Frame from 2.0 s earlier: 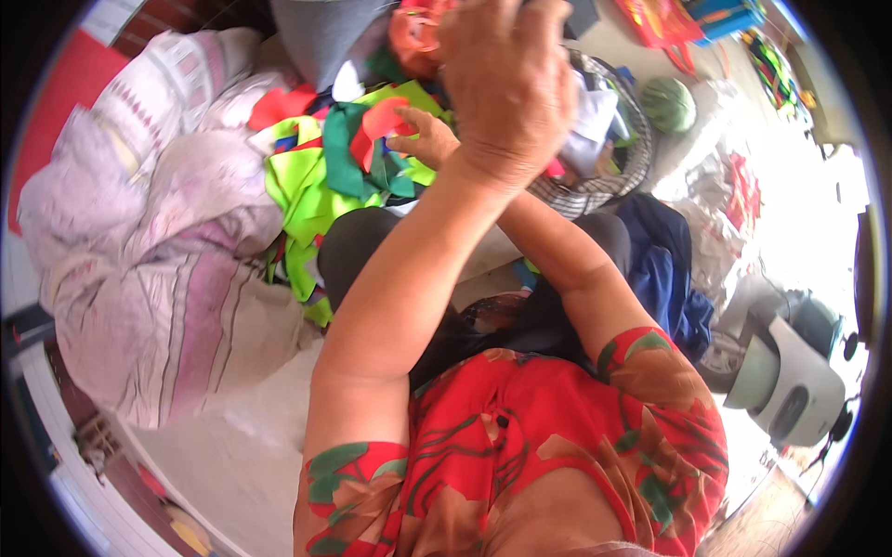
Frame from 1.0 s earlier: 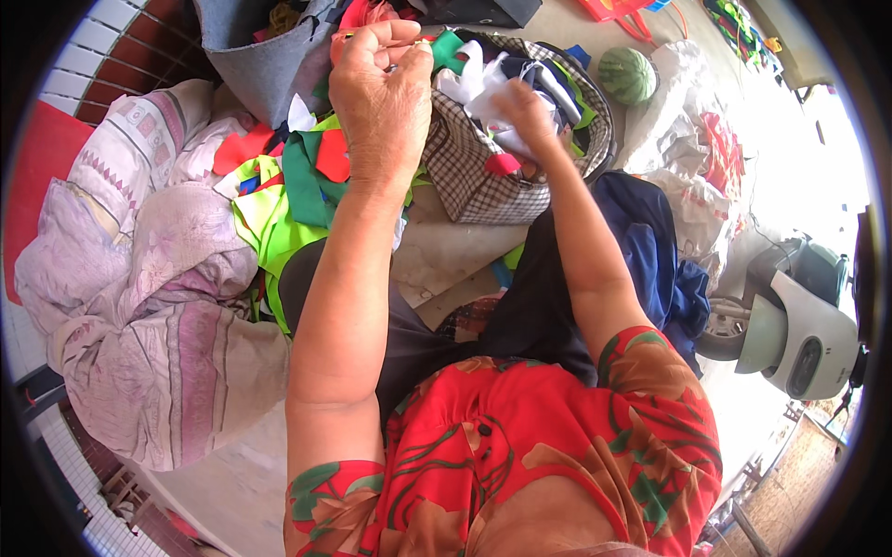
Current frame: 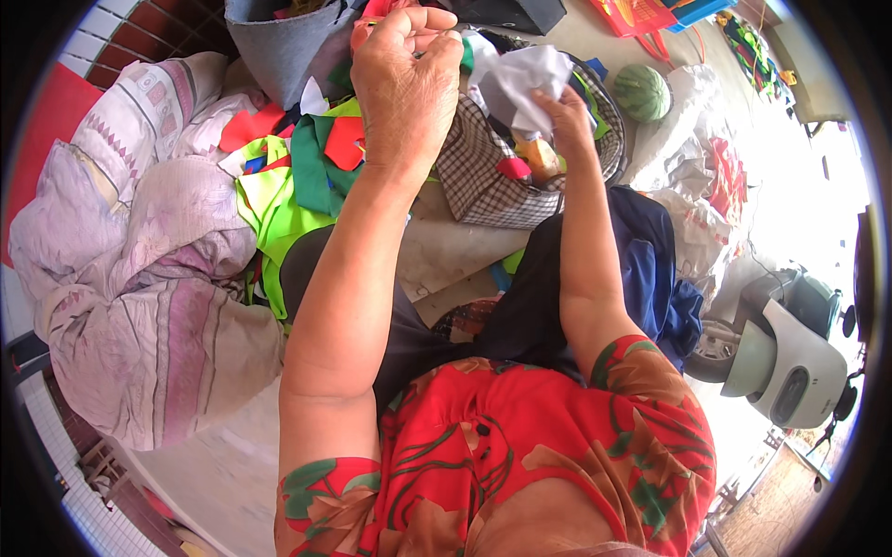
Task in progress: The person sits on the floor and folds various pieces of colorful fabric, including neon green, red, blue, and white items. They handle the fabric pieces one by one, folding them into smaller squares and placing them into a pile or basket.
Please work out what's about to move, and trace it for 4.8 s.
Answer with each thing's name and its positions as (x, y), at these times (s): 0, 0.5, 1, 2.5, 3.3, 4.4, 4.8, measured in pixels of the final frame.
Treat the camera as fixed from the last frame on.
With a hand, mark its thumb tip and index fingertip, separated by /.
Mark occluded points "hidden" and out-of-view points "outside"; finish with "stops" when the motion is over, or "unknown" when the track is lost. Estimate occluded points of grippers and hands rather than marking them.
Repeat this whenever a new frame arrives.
bunch of white, navy and floral fabric scraps: (523, 89) (562, 88) (591, 54) (522, 81) (519, 78) (264, 128) (304, 144)
left hand: (456, 34)/(454, 23) (467, 49)/(461, 37) (576, 92)/(548, 79) (464, 30)/(459, 33) (490, 62)/(486, 40) (521, 64)/(525, 60) (519, 54)/(521, 35)
right hand: (534, 92)/(534, 83) (597, 82)/(589, 71) (591, 72)/(603, 46) (569, 70)/(587, 64) (526, 83)/(492, 65) (311, 146)/(302, 128) (488, 121)/(488, 114)

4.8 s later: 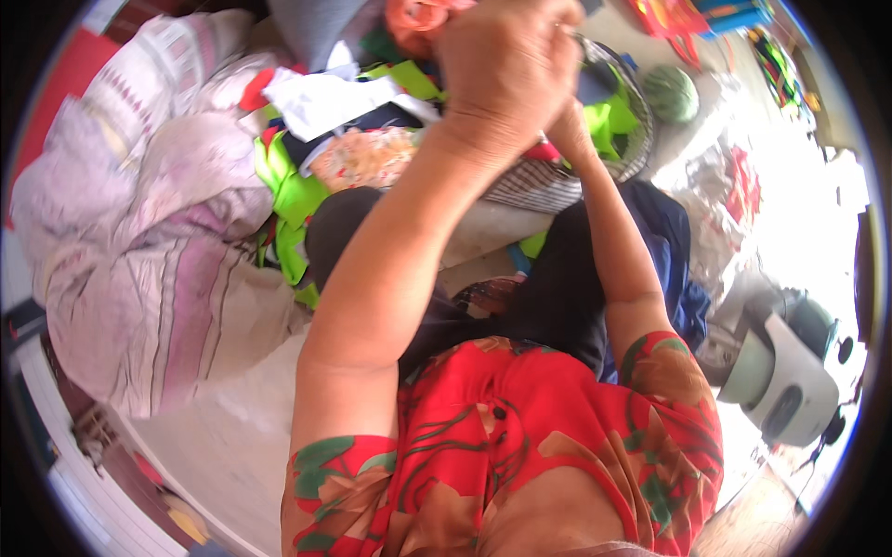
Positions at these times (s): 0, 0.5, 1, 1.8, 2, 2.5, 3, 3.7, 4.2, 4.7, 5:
neon green and blue fabric scraps: hidden (584, 120) (582, 101) (653, 82) (623, 68) (559, 71) (563, 108) (541, 69) (538, 76) (569, 76) (579, 86)
navy fabric piece: hidden (603, 86) (603, 86) (697, 94) (665, 116) (597, 117) (577, 96) (587, 111) (594, 101) (602, 110) (610, 118)
left hand: (586, 41)/(592, 23) (518, 6)/(519, 0) (519, 8)/(518, 1) (545, 27)/(540, 21) (592, 68)/(576, 62) (595, 104)/(577, 78) (576, 100)/(576, 77) (534, 52)/(529, 32) (558, 71)/(550, 41) (549, 78)/(553, 46) (561, 79)/(563, 58)
right hand: (527, 102)/(526, 96) (548, 137)/(561, 108) (567, 124)/(564, 87) (641, 95)/(647, 76) (625, 95)/(613, 71) (522, 111)/(539, 96) (628, 100)/(556, 74) (608, 97)/(598, 79) (606, 91)/(571, 63) (615, 92)/(584, 59) (621, 97)/(586, 62)

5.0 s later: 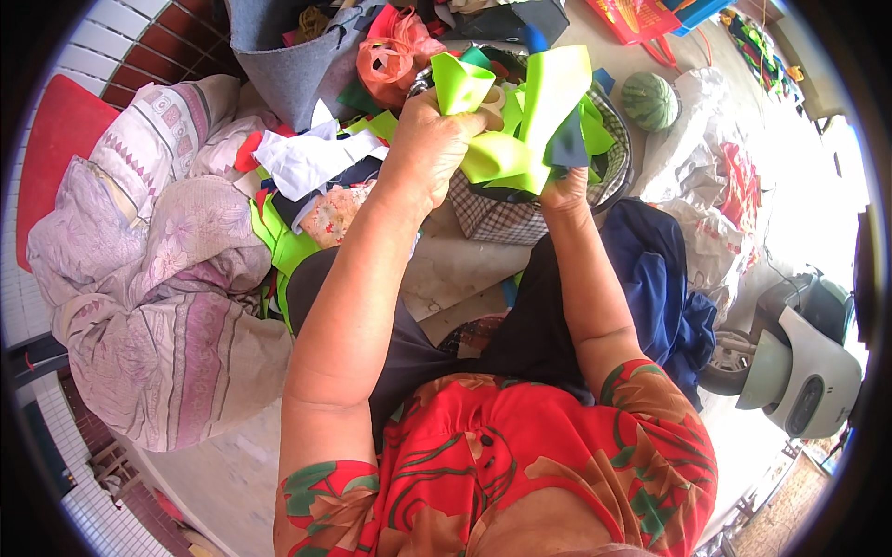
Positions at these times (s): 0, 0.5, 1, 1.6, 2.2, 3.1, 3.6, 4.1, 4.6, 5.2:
neon green and blue fabric scraps: (523, 118) (505, 115) (500, 122) (523, 114) (536, 162) (325, 102) (276, 144) (306, 247) stops
navy fabric piece: (567, 142) (551, 157) (547, 154) (538, 158) (556, 180) (595, 254) (634, 264) (676, 222) (618, 251) hidden
left hand: (495, 118)/(497, 96) (527, 131)/(508, 98) (512, 124)/(497, 84) (505, 149)/(510, 121) (530, 164)/(527, 122) (332, 95)/(320, 75) (246, 145)/(235, 132) (439, 89)/(422, 72) (615, 295)/(570, 217) outside/(676, 554)
right hand: (570, 119)/(534, 90) (531, 111)/(524, 97) (531, 120)/(518, 103) (544, 120)/(510, 108) (547, 151)/(539, 130) (592, 265)/(596, 255) (620, 255)/(617, 236) (714, 197)/(696, 166) (599, 237)/(598, 232) (602, 302)/(600, 297)

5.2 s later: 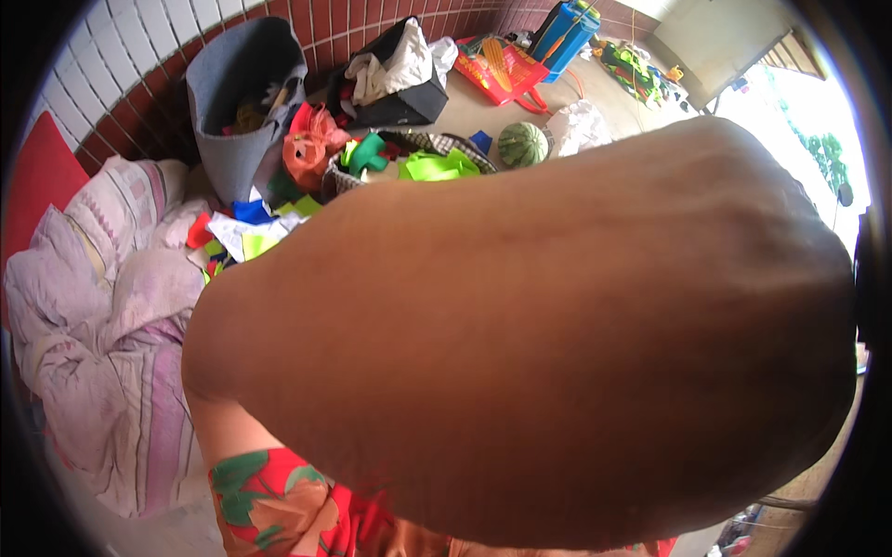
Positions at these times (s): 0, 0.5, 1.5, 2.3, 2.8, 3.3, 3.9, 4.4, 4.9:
navy fabric piece: hidden hidden (484, 291) (443, 206) (422, 194) (375, 201) (297, 235) stops
left hand: (623, 451)/(634, 418) (625, 430)/(641, 404) (605, 246)/(629, 214) (446, 216)/(441, 201) (429, 193)/(423, 186) (369, 154)/(350, 161) (237, 169)/(209, 163) (383, 223)/(370, 202) (398, 241)/(385, 222)
right hand: (504, 302)/(501, 299) (488, 321)/(486, 317) (477, 274)/(477, 268) (449, 187)/(435, 173) (455, 197)/(438, 181) (442, 221)/(437, 221) (485, 252)/(487, 249) (442, 205)/(446, 172) (451, 193)/(447, 180)

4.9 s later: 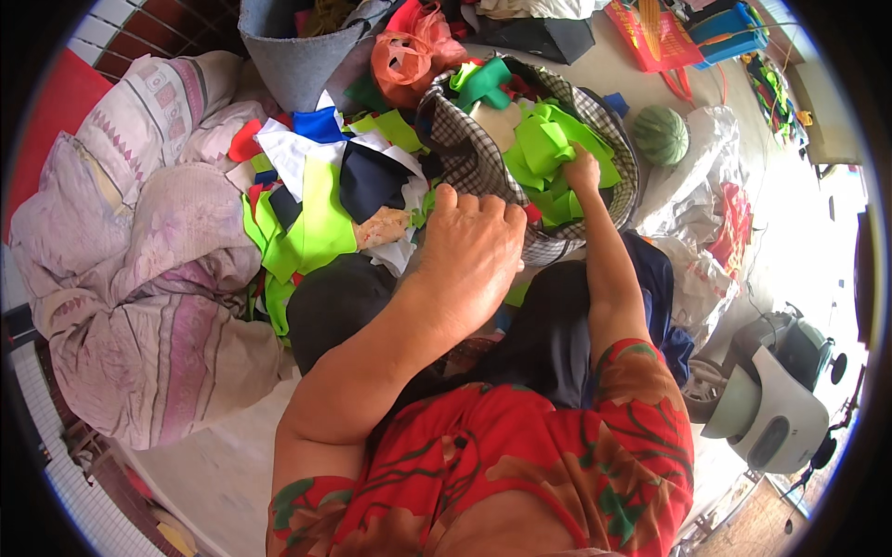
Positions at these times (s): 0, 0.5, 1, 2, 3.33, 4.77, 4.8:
large navy piece with neon green scraps: (560, 153) (589, 148) (607, 129) (498, 173) (564, 202) (545, 192) (540, 184)
left hand: (510, 254)/(503, 225) (508, 235)/(499, 197) (546, 219)/(509, 166) (451, 85)/(471, 93) (549, 187)/(534, 124) (573, 166)/(523, 117) (575, 168)/(525, 119)
right hand: (569, 159)/(568, 141) (597, 160)/(600, 165) (604, 158)/(608, 131) (574, 157)/(552, 133) (569, 161)/(544, 131) (513, 181)/(536, 135) (509, 181)/(535, 136)

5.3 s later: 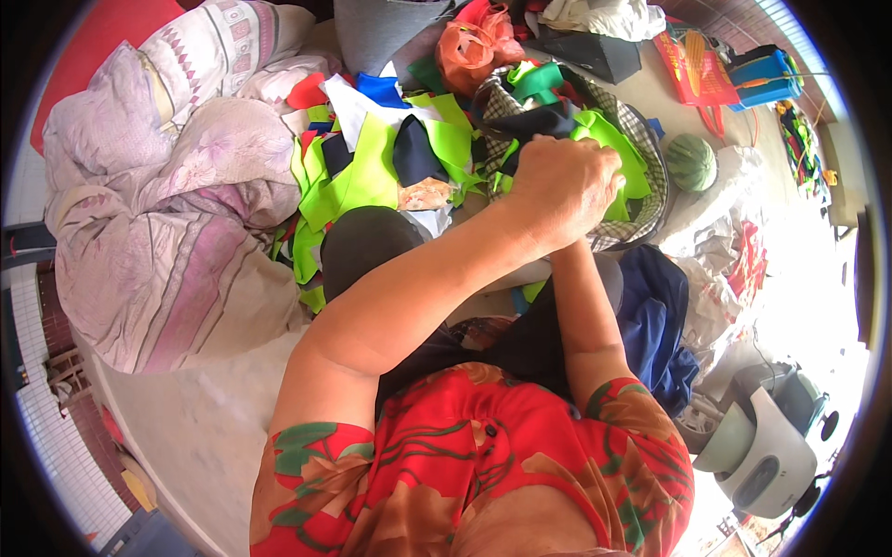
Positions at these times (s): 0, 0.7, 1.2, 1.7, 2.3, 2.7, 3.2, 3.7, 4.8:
large navy piece with neon green scraps: (537, 125) (398, 137) stops
neon green fabric piece: (616, 153) (616, 153) (580, 145) (593, 125) (630, 112) (604, 102) (620, 92) (612, 111) (588, 126)
left hand: (614, 178)/(607, 166) (538, 53)/(543, 46) (524, 51)/(532, 45) (539, 54)/(548, 51) (588, 120)/(570, 88) (564, 78)/(564, 61) (557, 110)/(572, 77) (565, 114)/(561, 62) (529, 50)/(519, 56)
right hand: (527, 131)/(522, 119) (567, 150)/(586, 141) (546, 167)/(552, 162) (574, 134)/(585, 124) (605, 144)/(597, 104) (609, 131)/(608, 122) (589, 134)/(589, 105) (611, 122)/(583, 100) (599, 122)/(565, 98)

